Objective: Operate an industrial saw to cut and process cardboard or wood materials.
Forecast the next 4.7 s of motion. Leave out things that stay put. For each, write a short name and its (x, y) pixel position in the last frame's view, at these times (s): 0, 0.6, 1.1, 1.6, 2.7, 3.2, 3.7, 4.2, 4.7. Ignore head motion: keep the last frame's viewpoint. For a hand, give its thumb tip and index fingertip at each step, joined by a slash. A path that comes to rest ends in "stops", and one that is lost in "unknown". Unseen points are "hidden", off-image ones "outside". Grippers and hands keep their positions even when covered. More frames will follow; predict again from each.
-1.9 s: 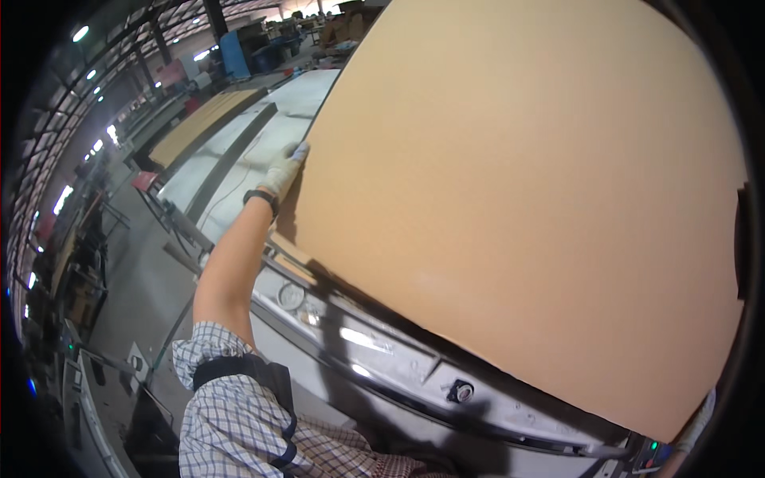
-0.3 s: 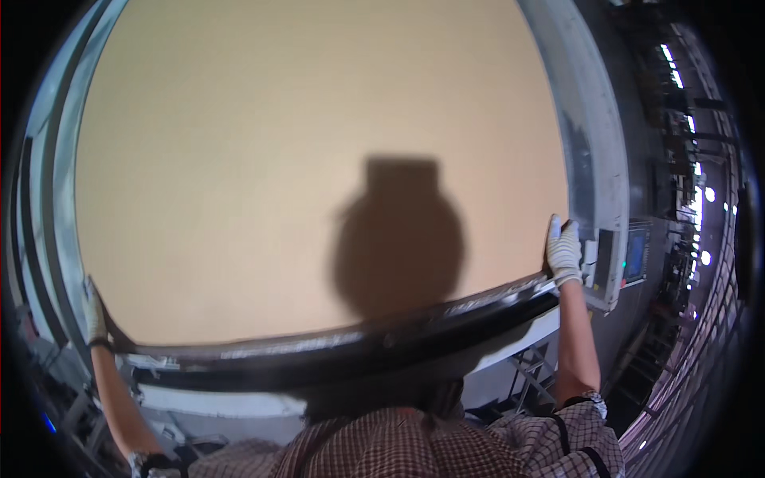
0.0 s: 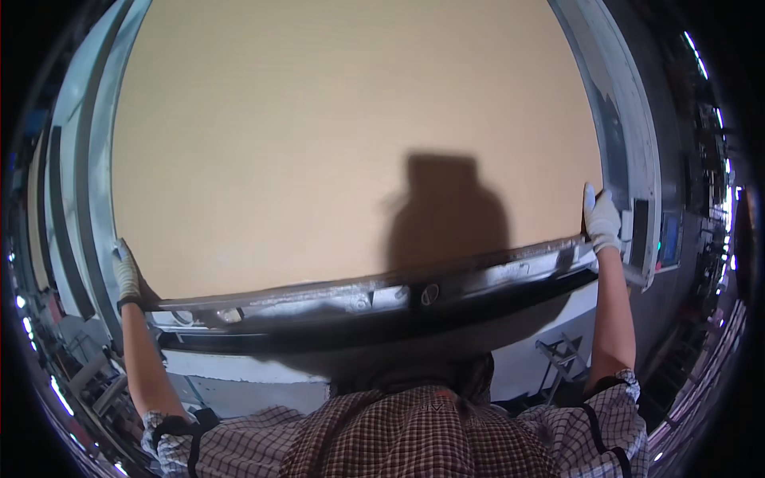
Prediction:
large tan cardboard sheet: (353, 131) (468, 44) stops
taped cardboard spacer block: hidden hidden (346, 233) (338, 227) (599, 404) (650, 216) (600, 92) (577, 81) (551, 78)
left hand: (119, 239)/(121, 242) (114, 292)/(100, 280) (306, 337)/(295, 335) (341, 252)/(330, 255) (509, 438)/(514, 433) (606, 184)/(591, 174) (567, 187)/(574, 152) (553, 182)/(565, 148) (532, 173)/(553, 143)
right hand: (587, 185)/(601, 196) (504, 323)/(531, 311) (387, 400)/(383, 399) (367, 394)/(361, 393) (411, 458)/(439, 451) (599, 393)/(637, 375) (609, 199)/(631, 173) (578, 204)/(586, 195) (654, 260)/(663, 254)

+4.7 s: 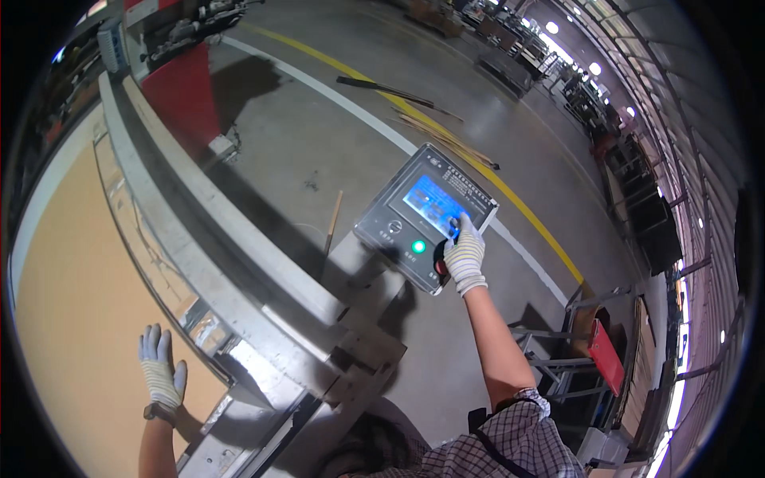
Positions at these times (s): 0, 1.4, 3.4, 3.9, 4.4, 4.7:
left hand: (179, 366)/(164, 331) (173, 369)/(159, 336) (184, 370)/(164, 339) (181, 375)/(160, 346) (217, 409)/(188, 387) (195, 443)/(170, 423)
right hand: (452, 238)/(460, 215) (422, 227)/(425, 208) (448, 233)/(451, 215) unknown

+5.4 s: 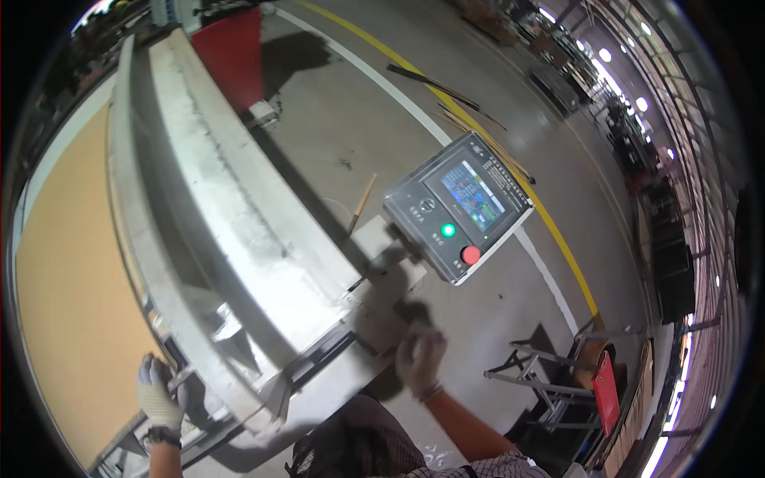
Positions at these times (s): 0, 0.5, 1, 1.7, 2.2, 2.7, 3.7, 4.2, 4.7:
wide rectangular metal bar: hidden hidden hidden hidden hidden (51, 375) (83, 393) hidden hidden
left hand: (174, 384)/(153, 361) outside outside unknown
right hand: (406, 342)/(409, 331) outside outside/(144, 477) outside unknown

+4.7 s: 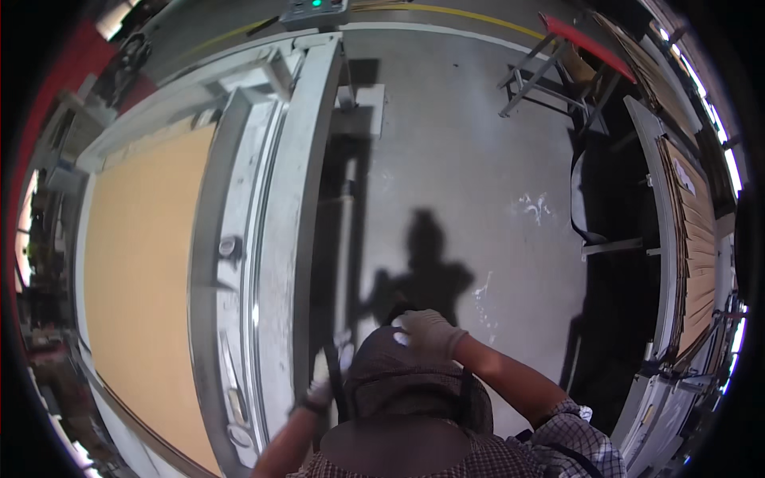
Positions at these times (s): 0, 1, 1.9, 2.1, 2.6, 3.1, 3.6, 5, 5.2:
L-shaped hook with wooden handle: hidden (311, 151) (410, 72) (351, 24) (151, 267) (87, 237) (106, 218) (117, 365) (100, 323)
left hand: (348, 351)/(351, 342) (327, 87)/(298, 62) (384, 71)/(354, 52) (419, 38)/(400, 27) (70, 273)/(84, 289) (232, 389)/(200, 390) (222, 390)/(206, 394) (205, 384)/(193, 385) (218, 393)/(209, 399)
right hand: (399, 338)/(403, 333) (332, 174)/(338, 182) (446, 70)/(448, 70) (424, 14)/(412, 3) (430, 197)/(421, 196) (144, 218)/(154, 216) (158, 196)/(167, 192) (122, 358)/(123, 346) (121, 315)/(126, 310)

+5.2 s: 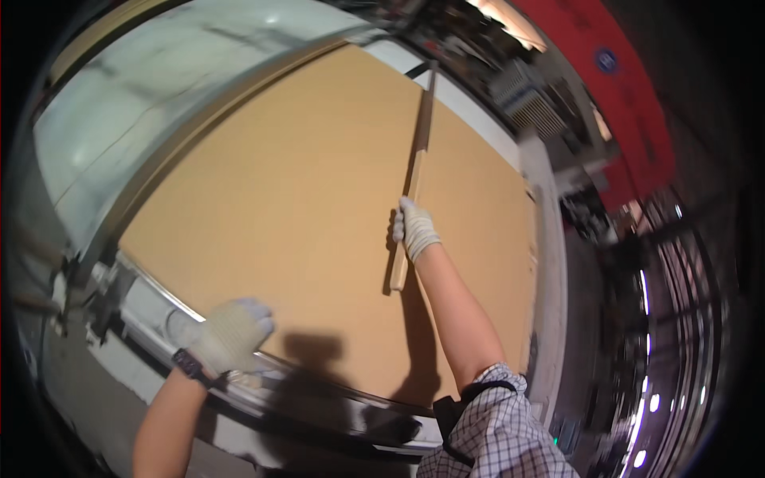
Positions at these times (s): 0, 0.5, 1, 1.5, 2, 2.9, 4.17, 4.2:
L-shaped hook with wooden handle: (421, 153) (506, 258) (518, 272) (527, 274) (495, 278) stops
narrow dark metal bar: hidden hidden hidden hidden hidden (259, 329) (297, 442) (295, 444)
left hand: (271, 357)/(265, 332) (240, 352)/(230, 316) (222, 348)/(214, 305) (241, 335)/(235, 297) outside/(250, 464) outside (299, 444)/(314, 446) (300, 440)/(315, 442)
right hand: (410, 197)/(411, 215) (490, 313)/(489, 328) (498, 325)/(499, 339) (510, 318)/(510, 324) (392, 476)/(388, 468) (277, 423)/(281, 427) outside outside

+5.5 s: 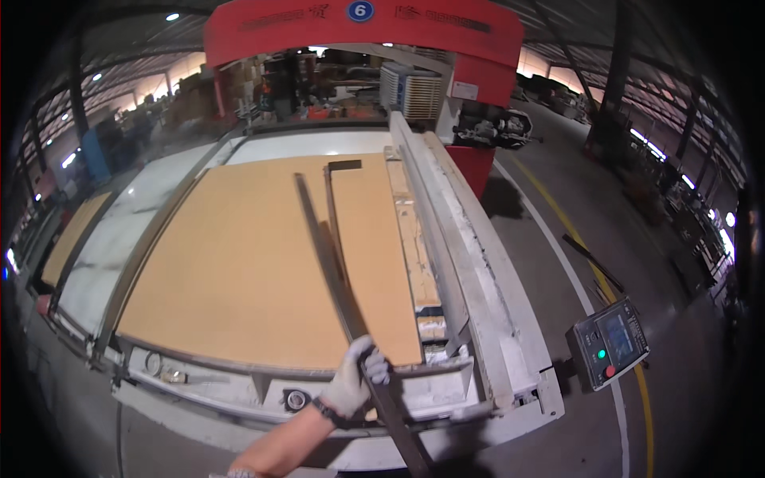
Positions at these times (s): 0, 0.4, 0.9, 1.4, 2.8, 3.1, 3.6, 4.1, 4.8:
L-shaped hook with wooden handle: (337, 245) (337, 245) (337, 245) (339, 269) (273, 309) (252, 449) outside outside (539, 462)
narrow dark metal bar: (347, 311) (385, 242) (381, 287) (381, 287) (381, 287) (381, 287) (381, 287) hidden hidden
left hand: (366, 336)/(365, 355) (375, 256)/(378, 255) (384, 274)/(383, 267) (348, 297)/(337, 276) (283, 358)/(278, 349) (275, 457)/(274, 453) outside outside outside
right hand: outside (379, 353)/(387, 358) (417, 320)/(425, 327) (589, 366)/(594, 362) (509, 393)/(512, 376) outside outside outside (559, 473)/(559, 459)

